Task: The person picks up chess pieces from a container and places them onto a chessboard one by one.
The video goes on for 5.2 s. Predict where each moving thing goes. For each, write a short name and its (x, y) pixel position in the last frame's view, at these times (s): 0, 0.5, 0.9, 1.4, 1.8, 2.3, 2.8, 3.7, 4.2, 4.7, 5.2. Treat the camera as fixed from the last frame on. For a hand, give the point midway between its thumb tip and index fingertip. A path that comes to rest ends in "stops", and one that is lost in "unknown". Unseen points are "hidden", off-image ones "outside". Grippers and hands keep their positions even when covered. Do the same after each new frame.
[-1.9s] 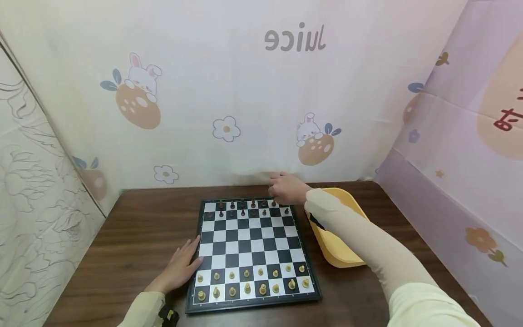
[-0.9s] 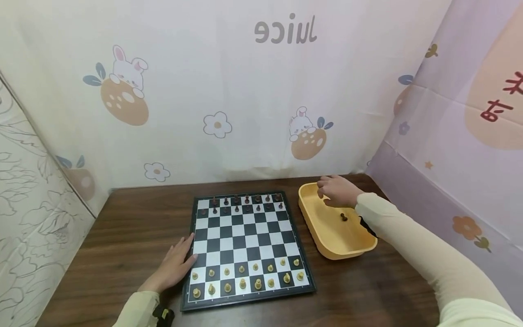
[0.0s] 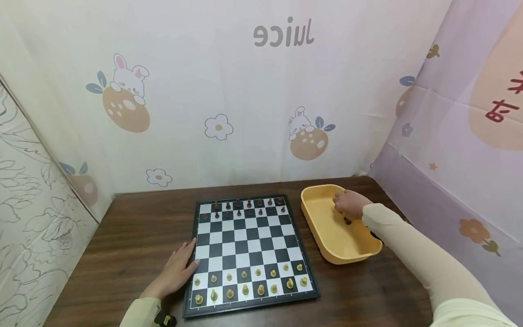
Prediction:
dark brown chess rook: (347, 220) (347, 220) (346, 220) (343, 216) (341, 216) (340, 216) (340, 215) (323, 198) (303, 193) (283, 191) (265, 190)
right hand: (353, 215) (355, 215) (353, 215) (351, 213) (351, 212) (350, 214) (353, 215) (332, 199) (311, 192) (291, 189) (274, 191)

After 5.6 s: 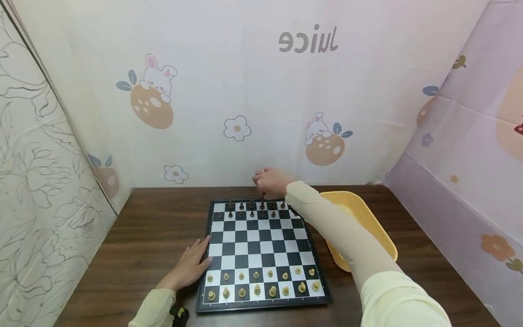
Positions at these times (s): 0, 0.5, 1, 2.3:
dark brown chess rook: (263, 196) (243, 198) (225, 204) (220, 206)
right hand: (272, 195) (252, 198) (232, 201) (228, 201)

